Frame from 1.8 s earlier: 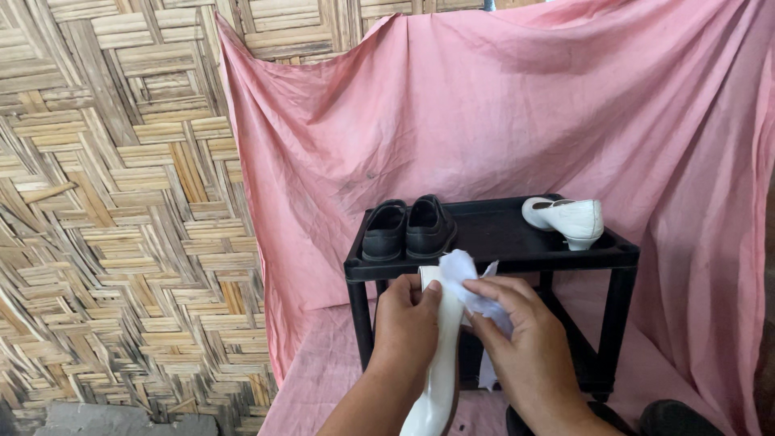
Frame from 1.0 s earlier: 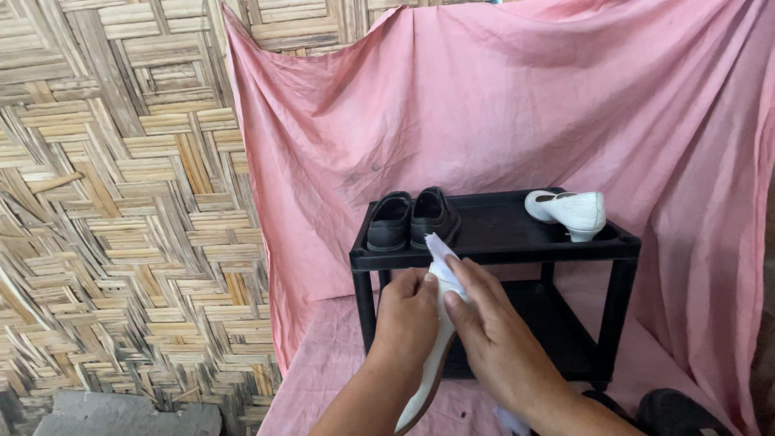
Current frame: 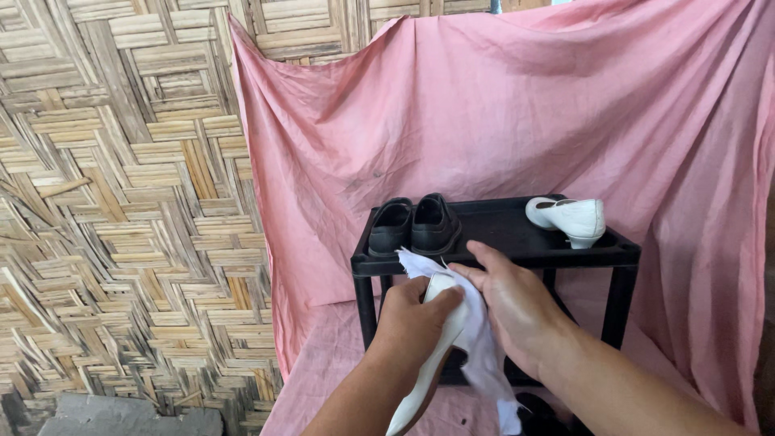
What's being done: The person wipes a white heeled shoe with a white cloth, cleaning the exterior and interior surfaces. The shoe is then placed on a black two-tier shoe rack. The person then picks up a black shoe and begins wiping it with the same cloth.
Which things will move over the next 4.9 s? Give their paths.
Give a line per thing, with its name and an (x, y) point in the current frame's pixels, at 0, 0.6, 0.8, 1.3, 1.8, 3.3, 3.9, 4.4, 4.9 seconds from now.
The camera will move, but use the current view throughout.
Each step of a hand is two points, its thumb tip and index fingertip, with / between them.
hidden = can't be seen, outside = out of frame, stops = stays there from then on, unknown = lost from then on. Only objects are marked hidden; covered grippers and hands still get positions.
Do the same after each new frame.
white heeled shoe with strap: (436, 349) (427, 357) (433, 364) (431, 381) (433, 381) (426, 360) (422, 350) (434, 379) (449, 369)
white cloth: (475, 325) (461, 327) (465, 325) (460, 336) (462, 339) (462, 336) (484, 322) (464, 315) (452, 305)
left hand: (461, 288)/(463, 292) (434, 267)/(452, 295) (449, 271)/(468, 298) (442, 270)/(464, 288) (447, 273)/(468, 290) (417, 267)/(444, 278) (403, 275)/(427, 295) (432, 296)/(455, 306) (444, 289)/(465, 288)
right hand: (481, 247)/(468, 251) (453, 285)/(436, 260) (470, 273)/(451, 285) (459, 277)/(445, 265) (461, 293)/(450, 268) (451, 290)/(434, 287) (484, 288)/(479, 290) (459, 258)/(456, 247) (442, 277)/(446, 266)

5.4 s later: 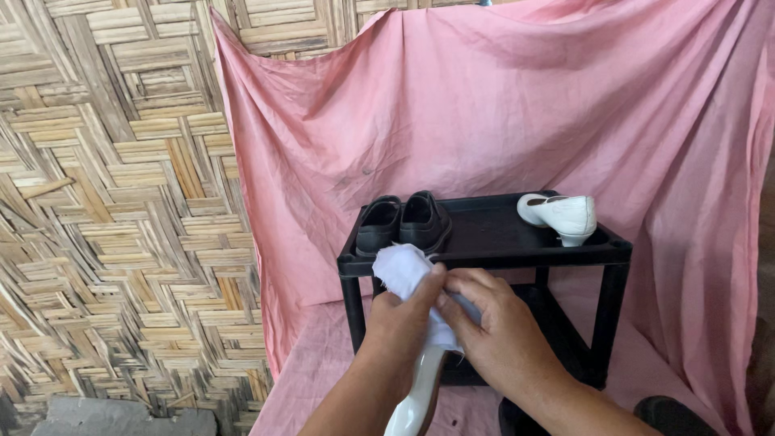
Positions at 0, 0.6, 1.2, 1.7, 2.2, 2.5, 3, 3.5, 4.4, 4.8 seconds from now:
white cloth: (424, 294) (443, 296) (441, 293) (429, 287) (450, 305) (438, 313) (449, 309) (444, 330) (436, 316) (456, 317)
left hand: (432, 275)/(438, 294) (445, 288)/(448, 285) (440, 298)/(440, 285) (415, 280)/(431, 285) (451, 314)/(440, 288) (413, 280)/(430, 278) (443, 305)/(426, 277) (414, 281)/(422, 277) (426, 289)/(414, 275) (428, 281)/(437, 285)
right hand: (438, 301)/(437, 282) (466, 290)/(457, 291) (453, 277)/(444, 291) (448, 308)/(448, 287) (466, 304)/(454, 286) (461, 305)/(452, 293) (453, 306)/(450, 284) (442, 317)/(431, 295) (430, 338)/(425, 280) (454, 302)/(445, 281)

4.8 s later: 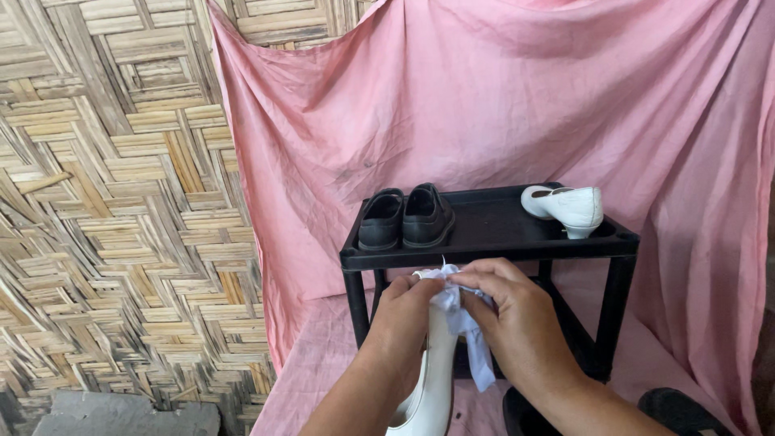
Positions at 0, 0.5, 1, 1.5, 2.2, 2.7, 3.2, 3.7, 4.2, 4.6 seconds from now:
white heeled shoe with strap: (437, 361) (432, 345) (439, 334) (442, 328) (438, 309) (435, 303) (481, 333) (449, 336) (449, 322) (454, 323)
white cloth: (463, 315) (459, 324) (473, 361) (471, 358) (477, 339) (472, 300) (477, 258) (464, 295) (460, 258) (449, 278)
left hand: (433, 278)/(442, 282) (425, 285)/(438, 293) (442, 265)/(433, 285) (431, 256)/(434, 288) (439, 240)/(442, 257) (433, 223)/(432, 235) (465, 270)/(447, 263) (414, 245)/(429, 269) (389, 224)/(446, 246) (402, 218)/(459, 246)
right hand: (460, 299)/(450, 278) (460, 313)/(451, 295) (465, 301)/(447, 304) (455, 282)/(441, 304) (451, 278)/(426, 293) (449, 249)/(430, 258) (474, 257)/(459, 263) (446, 249)/(432, 241) (451, 244)/(442, 220) (446, 276)/(437, 254)

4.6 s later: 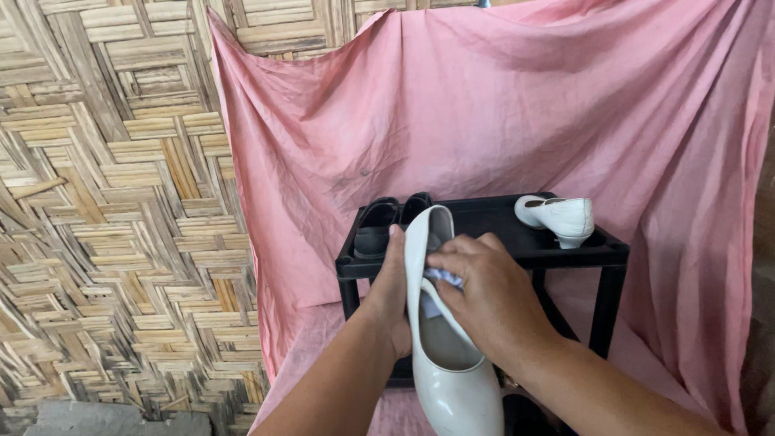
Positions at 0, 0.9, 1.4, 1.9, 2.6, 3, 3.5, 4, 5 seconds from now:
white heeled shoe with strap: (444, 329) (453, 340) (457, 351) (439, 336) (465, 349) (455, 346) (470, 353) (452, 347) (477, 354)
white cloth: (440, 286) (464, 303) (472, 312) (444, 302) (452, 298) (456, 335) (455, 299) (451, 333) (464, 296)
left hand: (395, 227)/(450, 254) (408, 248)/(433, 275) (438, 282)/(432, 279) (407, 259)/(403, 263) (430, 279)/(435, 267) (419, 273)/(429, 269) (435, 277)/(443, 280) (421, 282)/(429, 277) (441, 281)/(449, 281)
right hand: (437, 284)/(428, 262) (456, 281)/(461, 271) (463, 291)/(467, 278) (438, 320)/(431, 305) (460, 297)/(452, 282) (440, 334)/(433, 319) (464, 296)/(457, 290) (445, 323)/(442, 310) (474, 286)/(467, 283)

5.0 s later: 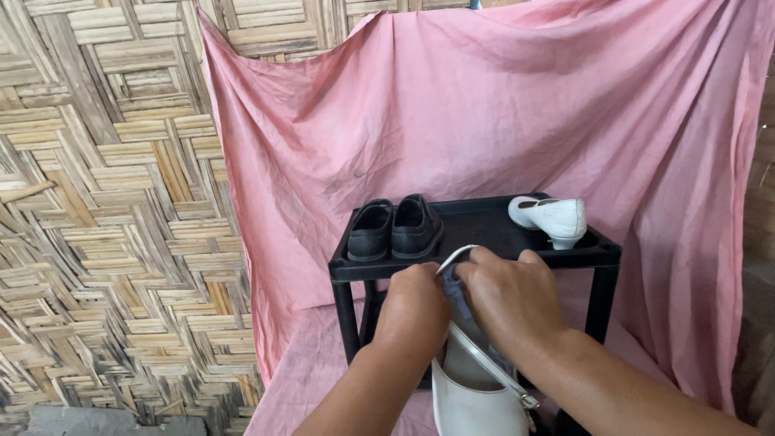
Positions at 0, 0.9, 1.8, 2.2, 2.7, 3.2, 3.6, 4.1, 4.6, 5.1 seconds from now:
white heeled shoe with strap: (472, 355) (467, 350) (434, 336) (452, 345) (462, 351) (457, 348) (458, 356) (446, 353) (433, 344) (439, 340)
white cloth: (458, 297) (453, 281) (438, 338) (459, 309) (466, 306) (450, 287) (463, 293) (455, 296) (467, 362) (456, 344)
left hand: (435, 282)/(443, 282) (435, 278)/(438, 280) (402, 265)/(410, 249) (417, 275)/(427, 268) (433, 282)/(443, 280) (429, 276)/(427, 280) (430, 283)/(431, 285) (425, 282)/(428, 279) (407, 274)/(416, 255) (412, 261)/(421, 247)
right hand: (468, 286)/(461, 284) (466, 292)/(443, 280) (440, 350)/(418, 332) (461, 297)/(440, 285) (454, 283)/(443, 275) (455, 290)/(445, 284) (467, 275)/(464, 280) (476, 308)/(466, 307) (455, 337)/(439, 332) (435, 311)/(426, 304)

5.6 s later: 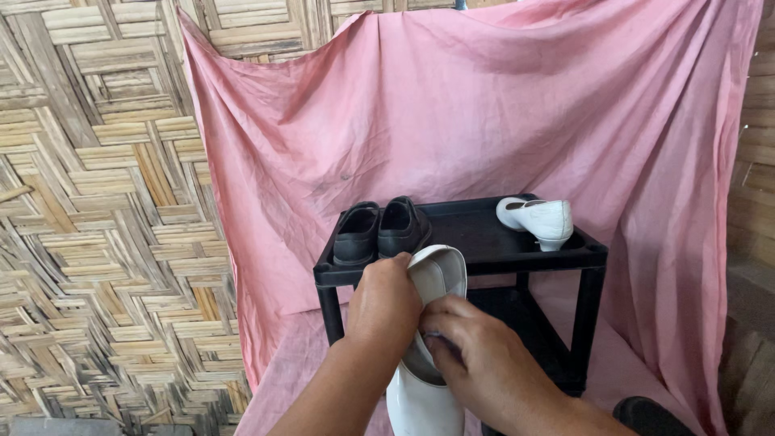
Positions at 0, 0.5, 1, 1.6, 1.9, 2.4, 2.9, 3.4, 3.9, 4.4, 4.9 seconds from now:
white heeled shoe with strap: (427, 348) (419, 341) (435, 333) (442, 330) (465, 310) (448, 318) (451, 321) (446, 319) (456, 332) (460, 343) (459, 347)
white cloth: (434, 337) hidden hidden (455, 293) (453, 287) (451, 277) (441, 299) (438, 310) (430, 267) (451, 263) (448, 265)
left hand: (400, 278)/(409, 258) (388, 271)/(395, 258) (398, 264)/(401, 289) (423, 258)/(422, 279) (469, 262)/(448, 249) (432, 263)/(406, 235) (421, 264)/(398, 248) (401, 259)/(380, 251) (406, 272)/(395, 264) (424, 273)/(413, 261) (427, 277)/(414, 272)
right hand: (427, 342)/(416, 331) (408, 345)/(406, 320) (416, 308)/(409, 286) (451, 260)/(440, 269) (485, 244)/(448, 259) (470, 281)/(463, 253) (438, 275)/(458, 250) (446, 293)/(456, 255) (441, 274)/(450, 238) (438, 284)/(444, 255) (438, 282)/(439, 263)

